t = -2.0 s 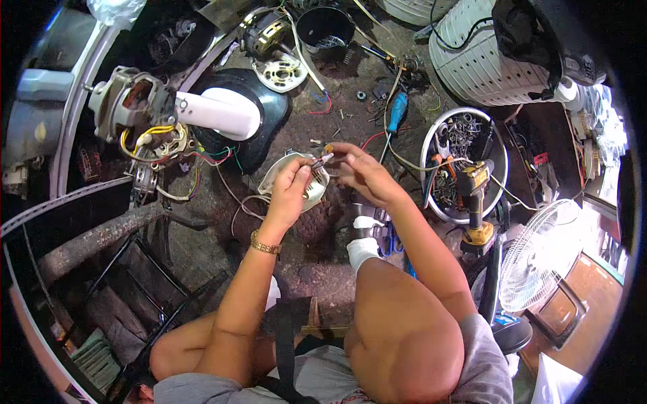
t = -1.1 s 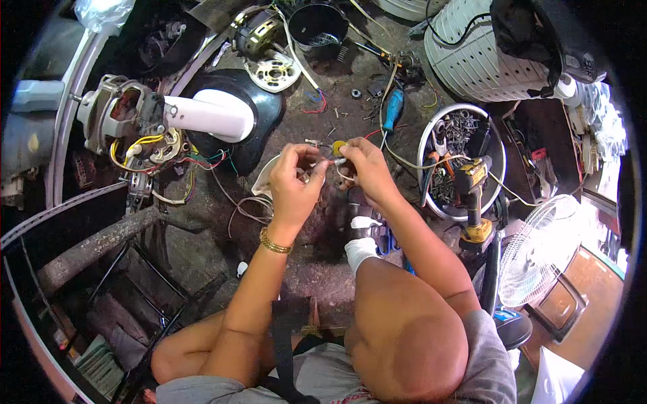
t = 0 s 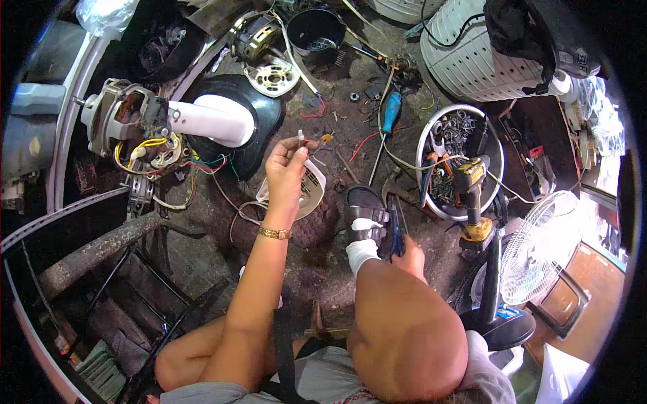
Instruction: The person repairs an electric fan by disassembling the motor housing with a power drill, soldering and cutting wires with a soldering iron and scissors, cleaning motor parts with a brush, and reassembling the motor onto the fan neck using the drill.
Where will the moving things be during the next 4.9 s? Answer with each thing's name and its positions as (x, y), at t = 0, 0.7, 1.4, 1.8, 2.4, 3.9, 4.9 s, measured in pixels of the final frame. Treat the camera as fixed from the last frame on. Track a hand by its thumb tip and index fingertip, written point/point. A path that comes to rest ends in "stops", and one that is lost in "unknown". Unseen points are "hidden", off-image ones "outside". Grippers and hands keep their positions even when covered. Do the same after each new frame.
white electric fan with exposed motor and black base: (192, 119) (192, 119) (192, 119) (192, 119) (192, 119) (192, 119) (213, 134)
blue-handled scissors: (395, 227) (371, 190) (373, 187) (374, 186) (379, 192) (368, 170) (369, 166)
small white plastic part with metal pin: (301, 137) (328, 140) (335, 143) (339, 147) (344, 153) hidden hidden
left hand: (304, 146)/(304, 140) (321, 149)/(322, 147) (329, 156)/(328, 147) (334, 162)/(337, 147) (340, 168)/(345, 153) (323, 204)/(329, 176) (78, 112)/(86, 86)
right hand: (400, 252)/(408, 230) (375, 220)/(380, 190) (381, 213)/(384, 185) (383, 214)/(387, 188) (385, 216)/(386, 193) (373, 192)/(381, 166) (207, 164)/(199, 115)

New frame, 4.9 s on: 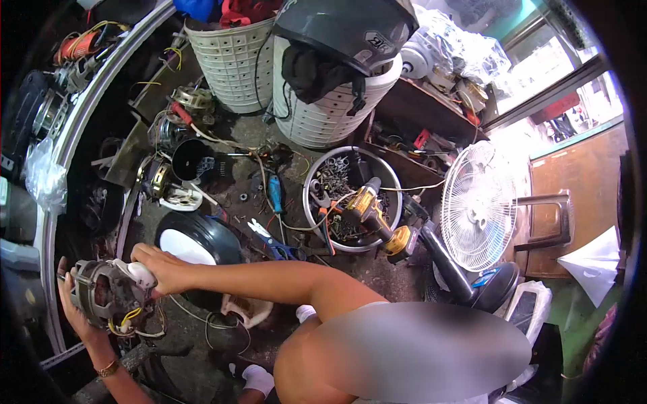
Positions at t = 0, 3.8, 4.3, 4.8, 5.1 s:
white electric fan with exposed motor and black base: (152, 271) hidden hidden hidden (171, 279)
red and clear plastic package: (437, 143) (443, 160) (386, 138) stops
right hand: (155, 293)/(136, 263) (443, 155)/(447, 150) (442, 141)/(443, 143) (440, 161)/(440, 162) (442, 163)/(446, 156)

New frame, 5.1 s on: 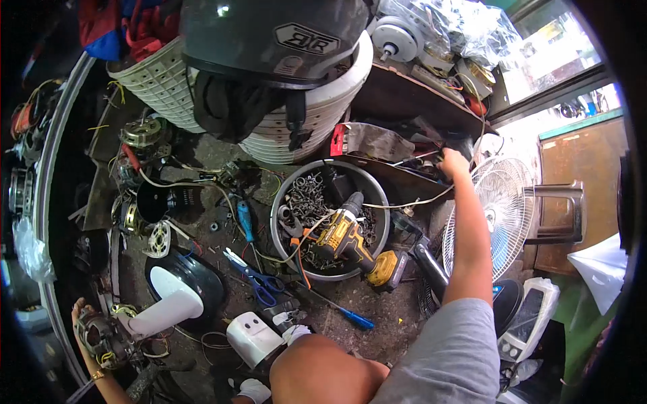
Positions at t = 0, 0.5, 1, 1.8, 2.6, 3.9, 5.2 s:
white electric fan with exposed motor and black base: (160, 316) (148, 327) (137, 332) (140, 340) (141, 340) (135, 377) (127, 374)
yellow-handled paintbrush: hidden (460, 154) (110, 337) (69, 359) (106, 397) (76, 372) (61, 331)
left hand: (72, 304)/(78, 298) (76, 304)/(84, 302) (78, 301)/(88, 298) (79, 299)/(88, 297) (79, 300)/(88, 298) (116, 359)/(78, 334) (103, 358)/(78, 331)
right hand: (440, 165)/(445, 155) (483, 161)/(473, 150) (77, 325)/(94, 319) (52, 348)/(65, 355) outside/(117, 401) (57, 365)/(51, 354) (46, 325)/(38, 311)

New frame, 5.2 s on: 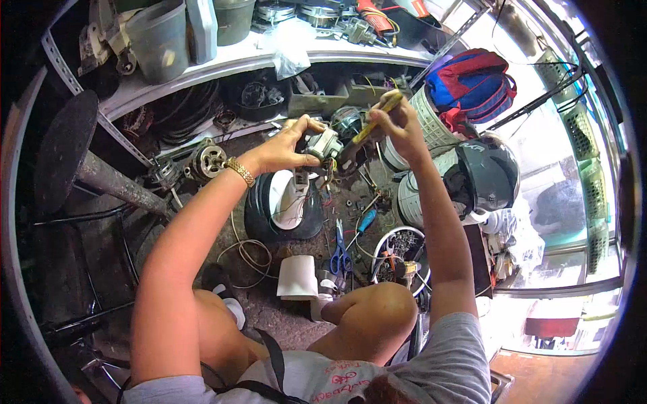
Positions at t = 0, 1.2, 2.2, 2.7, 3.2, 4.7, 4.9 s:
white electric fan with exposed motor and black base: (293, 192) (311, 191) (347, 202) (353, 202) (345, 198) (324, 201) (321, 198)
yellow-handled paintbrush: (368, 129) (387, 146) hidden hidden hidden hidden hidden
left hand: (318, 165)/(321, 131) (310, 166)/(321, 136) (328, 194)/(353, 157) (315, 187)/(350, 163) (316, 192)/(342, 167) (300, 176)/(321, 160) (287, 172)/(309, 148)
right hand: (372, 112)/(380, 104) (389, 137)/(395, 128) (394, 249)/(399, 244) (320, 199)/(330, 177) (320, 194)/(314, 182) (304, 207)/(292, 188) (304, 196)/(292, 182)

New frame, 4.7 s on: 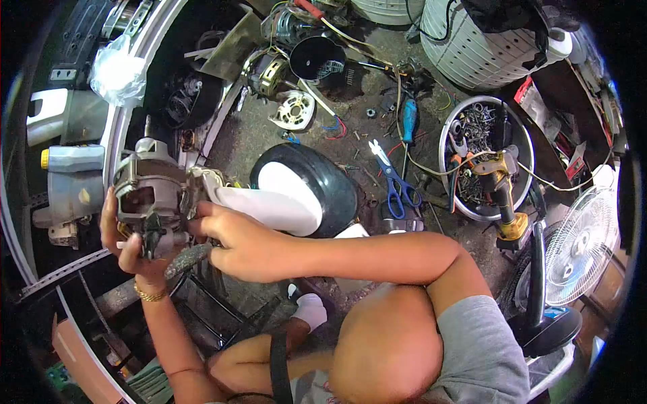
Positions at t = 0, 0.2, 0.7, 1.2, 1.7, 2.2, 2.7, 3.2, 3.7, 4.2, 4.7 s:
white electric fan with exposed motor and black base: (248, 207) (254, 196) (224, 184) (230, 249) (229, 201) (229, 206) (226, 202) (229, 199) (258, 180) (247, 186) (246, 182)
left hand: (182, 219)/(134, 232) (182, 215)/(144, 200) (134, 198)/(107, 189) (132, 247)/(104, 236) (151, 213)/(121, 203) (157, 193)/(120, 181) (156, 191)/(120, 178) (159, 187)/(123, 168) (161, 173)/(125, 151) (176, 159)/(135, 131) (178, 155)/(140, 122)
right hand: (218, 246)/(194, 232) (217, 226)/(200, 215) (386, 136)/(387, 133) (393, 181)/(392, 176) (380, 158)/(382, 155) (169, 194)/(165, 188) (170, 187)/(163, 183) (174, 180)/(170, 176) (241, 152)/(239, 127) (268, 154)/(264, 146) (208, 146)/(201, 141)

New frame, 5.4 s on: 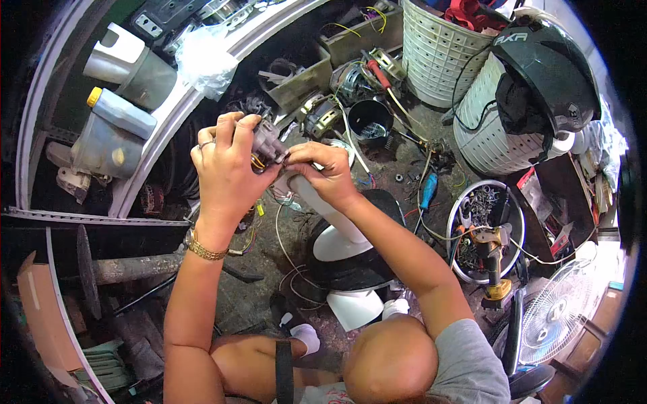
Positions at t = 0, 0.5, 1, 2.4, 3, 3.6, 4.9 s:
white electric fan with exposed motor and black base: (323, 209) (350, 228) (341, 209) (329, 271) (333, 268) (331, 213) (309, 207)
left hand: (269, 164)/(258, 119) (270, 163)/(265, 117) (268, 160)/(261, 114) (288, 205)/(268, 162) (291, 212)/(276, 168) (279, 177)/(273, 132) (263, 162)/(256, 118)
right hand: (291, 168)/(289, 161) (291, 170)/(294, 159) (342, 181)/(348, 156) (543, 383)/(556, 368) (426, 215)/(432, 206) (384, 182)/(388, 178) (286, 169)/(284, 161)

